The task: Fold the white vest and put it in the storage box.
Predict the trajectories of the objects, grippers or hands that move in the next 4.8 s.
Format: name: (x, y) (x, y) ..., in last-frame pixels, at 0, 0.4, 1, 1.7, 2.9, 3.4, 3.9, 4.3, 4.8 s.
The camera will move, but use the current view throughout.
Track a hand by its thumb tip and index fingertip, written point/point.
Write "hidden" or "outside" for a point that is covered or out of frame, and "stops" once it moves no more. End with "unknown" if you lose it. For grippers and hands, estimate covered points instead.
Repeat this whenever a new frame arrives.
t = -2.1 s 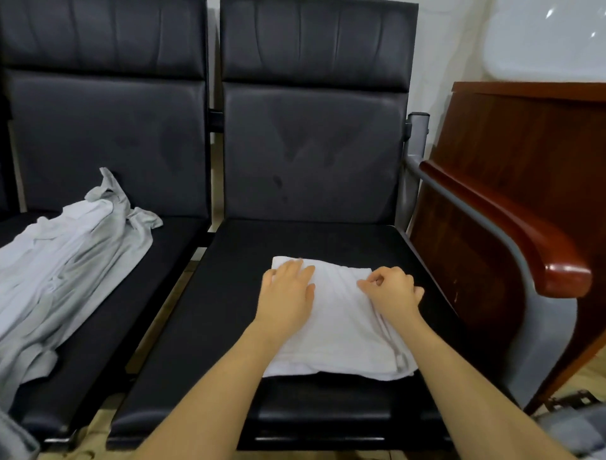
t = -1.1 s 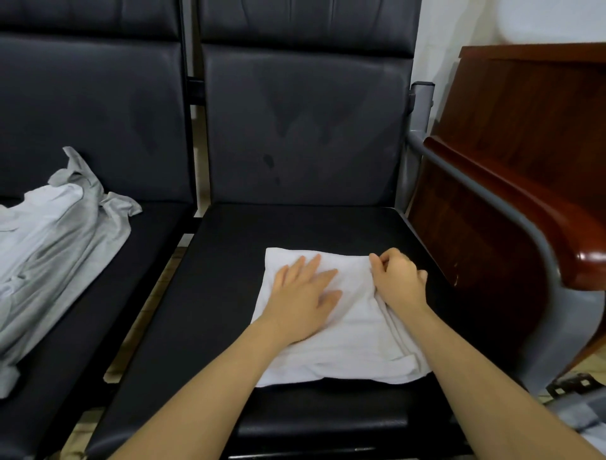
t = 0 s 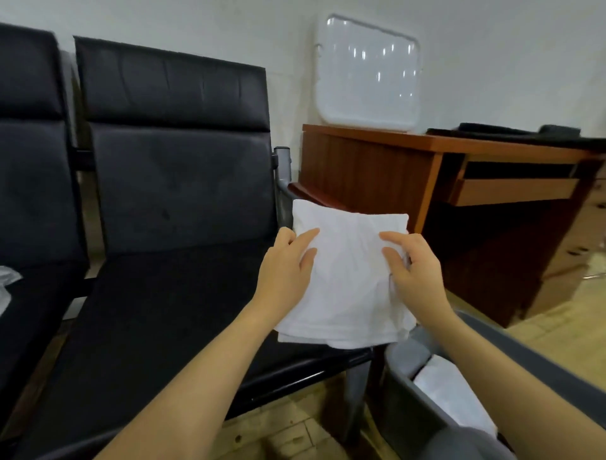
folded white vest: (347, 277) (490, 316) (562, 449) outside hidden hidden hidden hidden hidden
left hand: (313, 245)/(313, 220) (454, 283)/(457, 264) (534, 417)/(539, 409) (505, 374)/(505, 354) (84, 314)/(84, 292) outside outside outside outside
right hand: (387, 245)/(380, 233) (515, 308)/(508, 295) outside/(599, 454) (545, 404)/(547, 399) (155, 277)/(154, 274) outside outside outside outside

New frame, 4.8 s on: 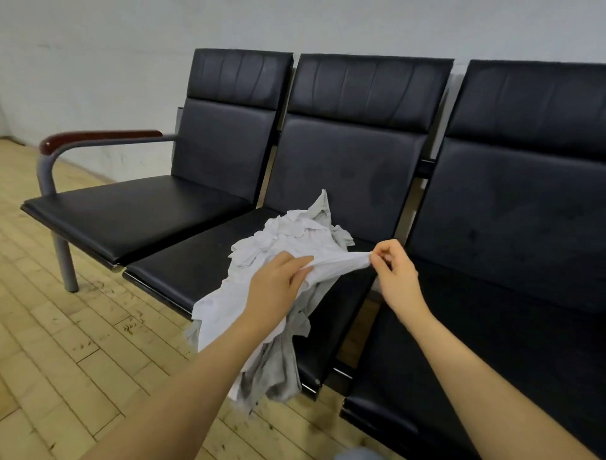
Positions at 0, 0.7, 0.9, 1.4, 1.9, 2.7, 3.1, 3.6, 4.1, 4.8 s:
white sleeveless vest: (298, 261) (476, 353) (512, 393) (502, 405) (489, 359) (492, 344) (517, 352) (561, 404) (508, 375) (503, 367)
left hand: (307, 265)/(310, 259) (553, 309)/(552, 296) outside (508, 410)/(493, 374) (498, 356)/(486, 333) (493, 372)/(487, 347) (536, 360)/(534, 342) (593, 401)/(588, 404) (487, 368)/(482, 343) (474, 374)/(471, 368)
right hand: (371, 256)/(370, 257) outside outside (586, 438)/(571, 405) (572, 377)/(556, 360) (542, 380)/(536, 371) outside outside (560, 400)/(553, 373) (512, 401)/(520, 402)

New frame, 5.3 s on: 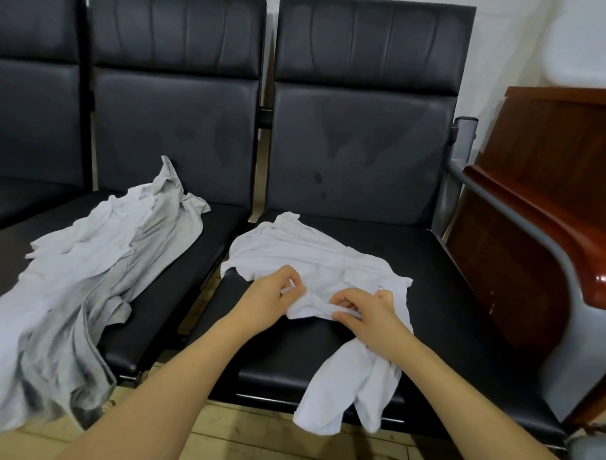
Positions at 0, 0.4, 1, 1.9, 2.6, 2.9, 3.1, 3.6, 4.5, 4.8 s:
white sleeveless vest: (327, 285) (321, 291) (326, 296) (316, 299) (312, 294) (311, 294) (316, 288) (325, 287) (313, 290) (311, 292)
left hand: (303, 288)/(300, 289) (302, 319)/(301, 306) (282, 320)/(282, 319) (278, 283)/(279, 284) (297, 260)/(293, 266) (297, 256)/(296, 263) (299, 251)/(301, 258) (381, 273)/(386, 271) (364, 315)/(365, 314) (370, 337)/(371, 333)
right hand: (334, 308)/(329, 306) (336, 312)/(326, 314) (354, 314)/(355, 288) (334, 320)/(340, 294) (329, 275)/(339, 263) (326, 270)/(320, 268) (342, 258)/(335, 259) (438, 265)/(431, 264) (422, 312)/(412, 317) (399, 345)/(395, 326)

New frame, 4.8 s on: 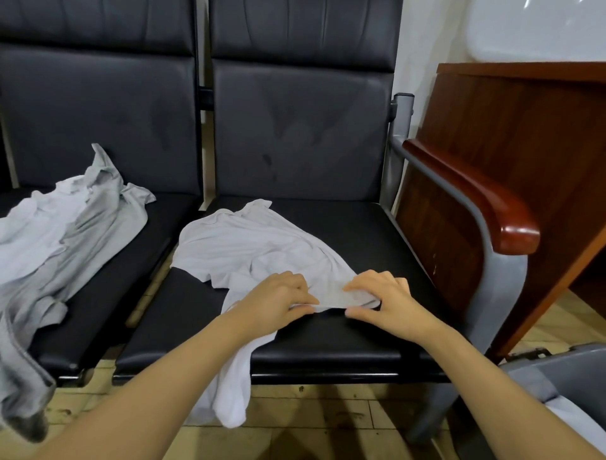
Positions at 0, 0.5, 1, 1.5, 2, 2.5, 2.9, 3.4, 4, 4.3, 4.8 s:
white sleeveless vest: (260, 270) (264, 267) (266, 277) (250, 293) (248, 294) (248, 293) (247, 203) (321, 184) (315, 230) (304, 225) (312, 224)
left hand: (317, 305)/(321, 302) (308, 284)/(312, 288) (275, 284)/(282, 278) (226, 318)/(219, 314) (209, 292)/(215, 279) (185, 181)/(189, 185) outside/(175, 2) outside (212, 106)/(205, 100) (173, 93)/(177, 90) (201, 72)/(204, 79)
right hand: (346, 309)/(342, 293) (350, 309)/(346, 297) (349, 271)/(337, 267) (310, 274)/(297, 274) (314, 270)/(299, 267) (326, 180)/(318, 174) outside/(368, 10) outside (421, 93)/(427, 89) (446, 85)/(447, 91) (452, 86)/(448, 89)

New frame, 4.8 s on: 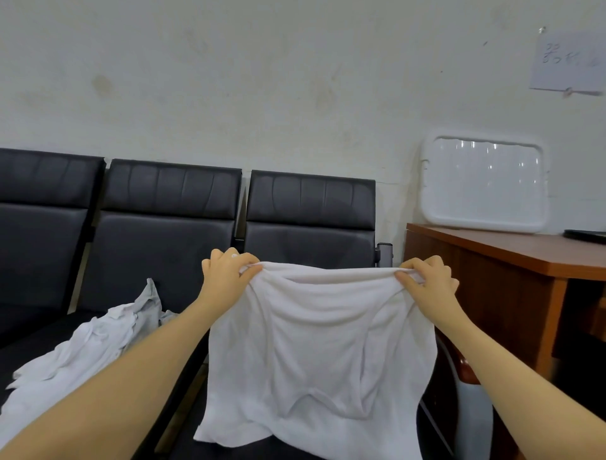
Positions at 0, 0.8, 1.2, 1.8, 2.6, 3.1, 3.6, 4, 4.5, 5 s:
white sleeveless vest: (320, 356) (333, 335) (335, 365) (321, 450) outside (312, 439) (311, 432) (311, 432) (314, 392) (311, 381)
left hand: (257, 260)/(256, 261) (269, 180)/(267, 181) (262, 233)/(255, 237) (261, 362)/(256, 356) (246, 381)/(246, 381) (245, 349)/(248, 352) (249, 350)/(254, 353) (259, 351)/(261, 356) (261, 310)/(263, 312) (258, 303)/(257, 307)
right hand: (399, 270)/(399, 269) (436, 182)/(433, 181) (419, 232)/(413, 230) (367, 352)/(362, 354) (365, 371)/(358, 372) (364, 356)/(358, 360) (361, 356)/(359, 360) (366, 355)/(360, 359) (356, 311)/(353, 311) (361, 309)/(358, 308)

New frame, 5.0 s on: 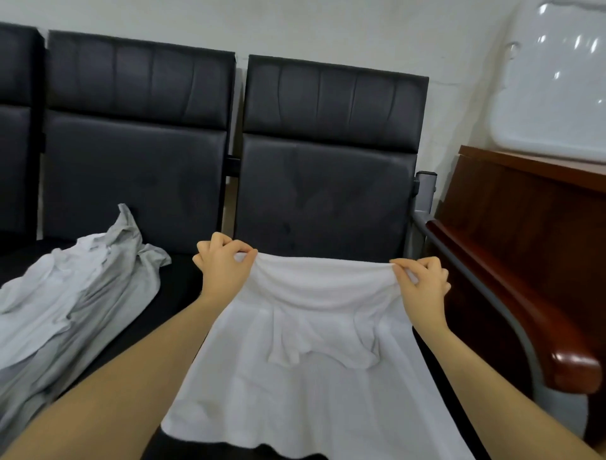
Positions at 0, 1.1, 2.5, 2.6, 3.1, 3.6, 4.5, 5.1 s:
white sleeveless vest: (320, 356) (320, 392) (318, 394) (318, 397) (321, 388) (321, 386) (303, 389) (339, 399)
left hand: (252, 248)/(250, 253) (287, 394)/(278, 372) (296, 440)/(295, 438) (302, 446)/(295, 440) (300, 355)/(305, 342) (298, 357)/(289, 329) (215, 331)/(219, 302) (336, 343)/(343, 322)
right hand: (396, 265)/(392, 263) (363, 409)/(369, 374) (342, 443)/(342, 448) (346, 449)/(345, 452) (382, 369)/(373, 350) (365, 370)/(374, 345) (275, 371)/(278, 340) (360, 363)/(353, 350)

